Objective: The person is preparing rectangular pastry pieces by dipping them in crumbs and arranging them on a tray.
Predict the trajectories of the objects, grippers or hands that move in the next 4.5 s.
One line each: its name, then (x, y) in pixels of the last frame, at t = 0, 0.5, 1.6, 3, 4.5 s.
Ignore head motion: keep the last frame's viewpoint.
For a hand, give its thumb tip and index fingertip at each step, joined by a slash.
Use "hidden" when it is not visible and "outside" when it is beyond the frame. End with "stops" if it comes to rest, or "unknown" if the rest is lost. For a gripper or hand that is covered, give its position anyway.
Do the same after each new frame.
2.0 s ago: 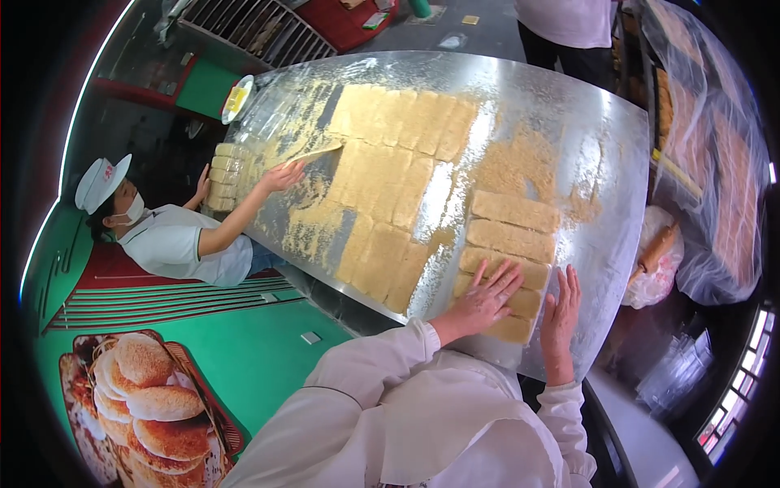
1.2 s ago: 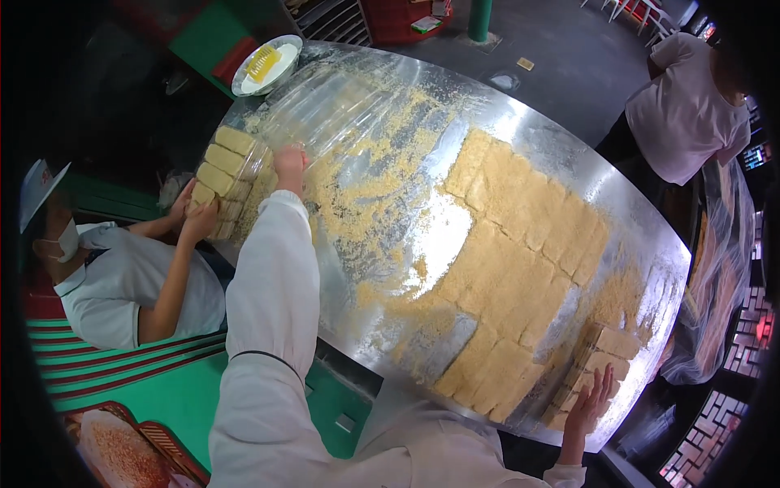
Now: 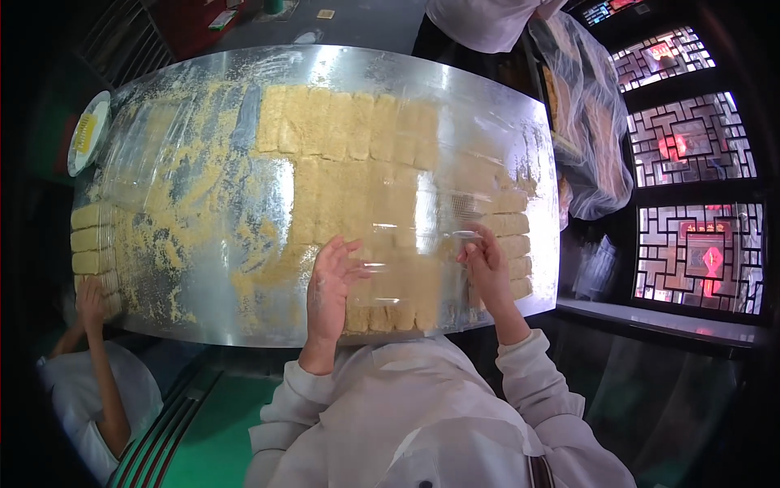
clear plastic tray: (412, 250) (500, 247) stops
rectangular pastry piece: (425, 134) (425, 134) (425, 134) (545, 175) (499, 201)
left hand: (341, 262)/(345, 237) (463, 273)/(456, 247) (476, 281)/(451, 250) (464, 218)/(449, 199) (476, 233)/(470, 198)
right hand: (469, 246)/(470, 225) (521, 269)/(527, 247) (483, 156)/(481, 145) (547, 168)/(541, 162) (517, 208)/(524, 191)

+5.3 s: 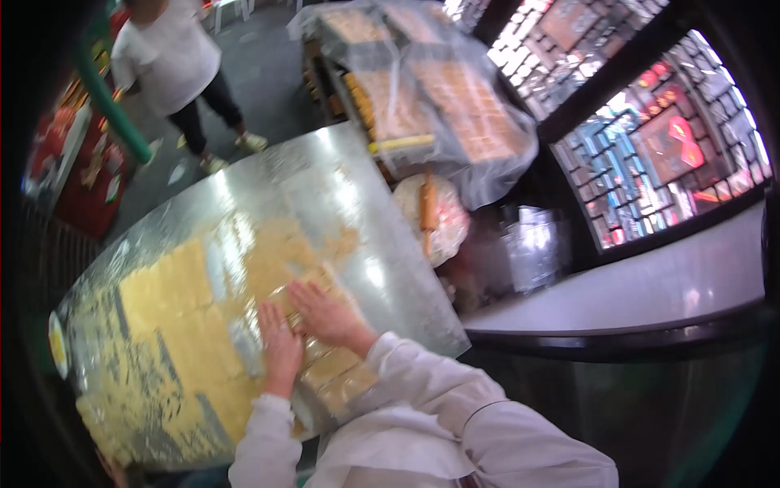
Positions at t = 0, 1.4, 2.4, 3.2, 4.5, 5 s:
rectangular pastry piece: (195, 273) (221, 259) (309, 319) (320, 308) hidden hidden
left hand: (299, 329)/(275, 304) (269, 375)/(255, 353) (297, 343)/(280, 326) (330, 349)/(302, 320) (297, 387)/(278, 366) (281, 401)/(269, 385)
right hand: (298, 331)/(293, 290) (216, 246)/(217, 233) (338, 293)/(333, 290) (340, 289)/(340, 283) (228, 314)/(220, 298) (226, 331)/(224, 314)

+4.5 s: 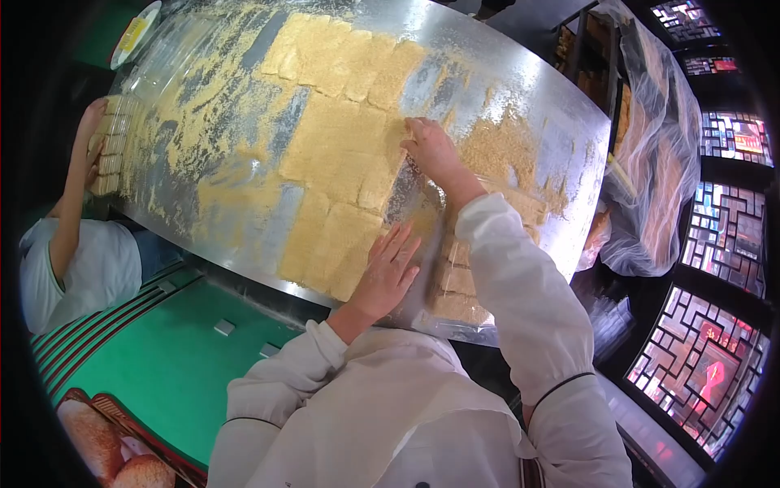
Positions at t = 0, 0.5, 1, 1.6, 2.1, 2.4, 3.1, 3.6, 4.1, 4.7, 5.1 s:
rectangular pastry piece: (384, 165) (378, 172) (477, 198) (500, 267) (488, 259) (497, 260) stops
left hand: (415, 271)/(418, 238) (379, 269)/(384, 245) (413, 266)/(418, 243) (436, 250)/(439, 224) (442, 260)/(444, 226) (455, 284)/(464, 243) (458, 277)/(464, 237) (487, 232)/(489, 187) (471, 229)/(476, 184) (474, 241)/(475, 197) (464, 254)/(464, 212)
right hand: (403, 146)/(407, 126) (387, 158)/(393, 142) (477, 197)/(487, 189) (521, 267)/(513, 258) (504, 252)/(499, 243) (518, 252)/(517, 246) (502, 269)/(533, 244) (511, 245)/(547, 221) (493, 225)/(526, 200) (486, 241)/(522, 217) (472, 242)/(506, 217)

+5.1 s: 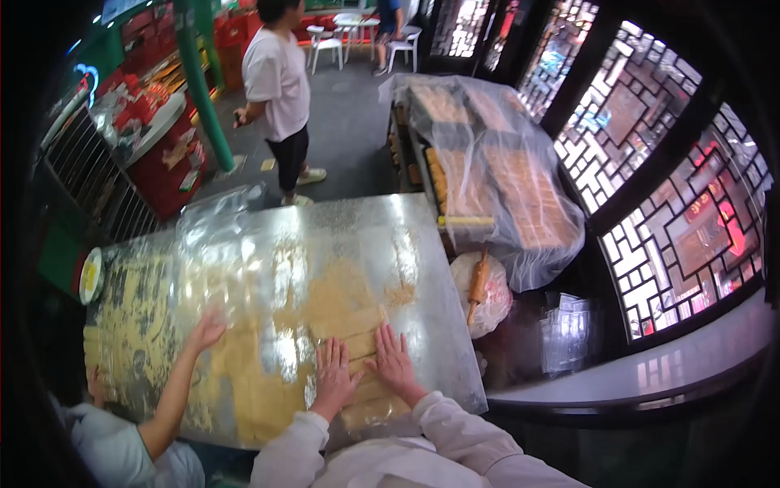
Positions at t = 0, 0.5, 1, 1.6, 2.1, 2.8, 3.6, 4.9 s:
rectangular pastry piece: (299, 400) (299, 400) (309, 405) (310, 402) (307, 402) (336, 344) (376, 389) (372, 385)
left hand: (365, 371)/(346, 342) (338, 414)/(338, 401) (289, 426)/(290, 417) (289, 422)/(291, 414) (293, 426)/(294, 418) (319, 396)/(319, 383) (341, 392)/(334, 366) (345, 404)/(338, 383)
right hand: (368, 360)/(383, 328) (339, 381)/(333, 363) (314, 387)/(309, 371) (306, 386)/(304, 369) (302, 389)/(300, 377) (339, 336)/(347, 329) (402, 377)/(396, 370) (384, 377)/(383, 369)

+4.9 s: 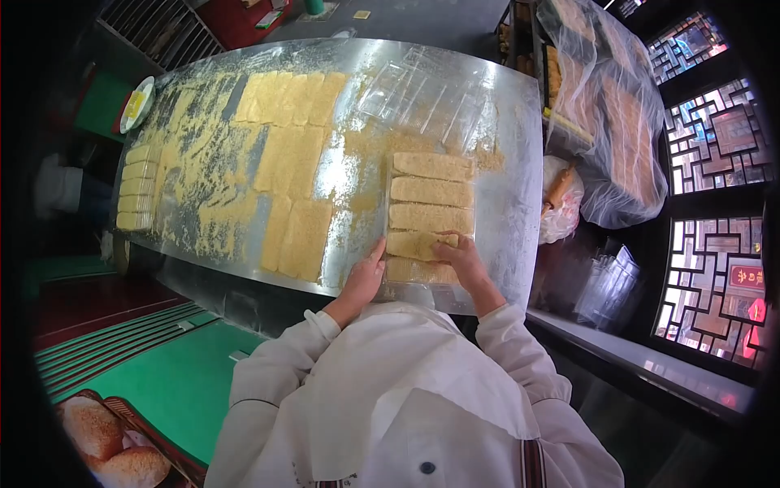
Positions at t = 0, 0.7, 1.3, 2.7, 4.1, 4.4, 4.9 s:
rectangular pastry piece: (316, 240) (316, 240) (316, 240) (316, 244) (421, 275) stops
left hand: (381, 264)/(380, 238) (402, 285)/(400, 242) (413, 281)/(412, 240) (304, 283)/(308, 269) (379, 277)/(381, 257) (380, 295)/(391, 275) (389, 312)/(406, 277)
right hand: (434, 244)/(434, 235) (456, 246)/(457, 239) (459, 267)/(469, 238) (325, 229)/(332, 216) (450, 276)/(449, 268) (453, 292)/(461, 275) (427, 311)/(442, 272)

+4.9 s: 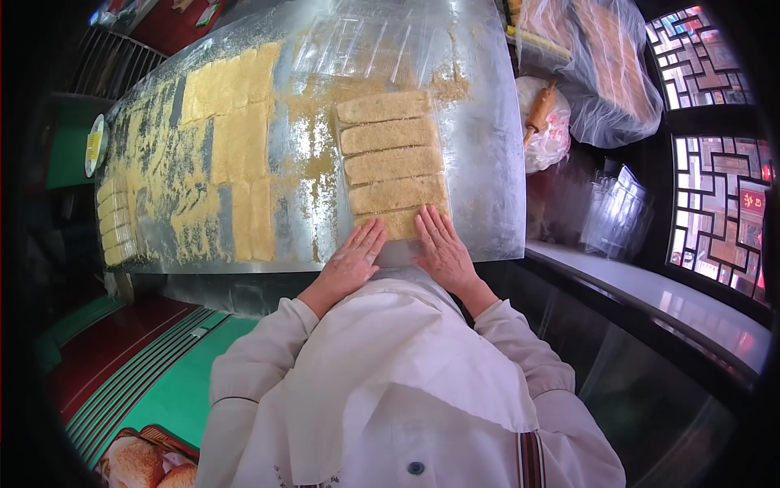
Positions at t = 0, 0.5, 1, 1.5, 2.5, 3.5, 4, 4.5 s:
clear plastic tray: (356, 46) (356, 46) (356, 46) (362, 56) (396, 162) (389, 162) (354, 172) (354, 172)
left hand: (375, 270)/(384, 230) (384, 234)/(377, 189) (377, 155)/(358, 115) (333, 82)/(336, 95) (344, 204)/(348, 208) (360, 197)/(342, 173) (298, 239)/(296, 223) (281, 248)/(281, 239)
right hand: (416, 262)/(422, 217) (419, 225)/(436, 178) (415, 156)/(425, 117) (458, 181)/(467, 156) (444, 158)/(453, 136) (447, 181)/(452, 152) (288, 84)/(289, 75) (294, 56)/(298, 46)

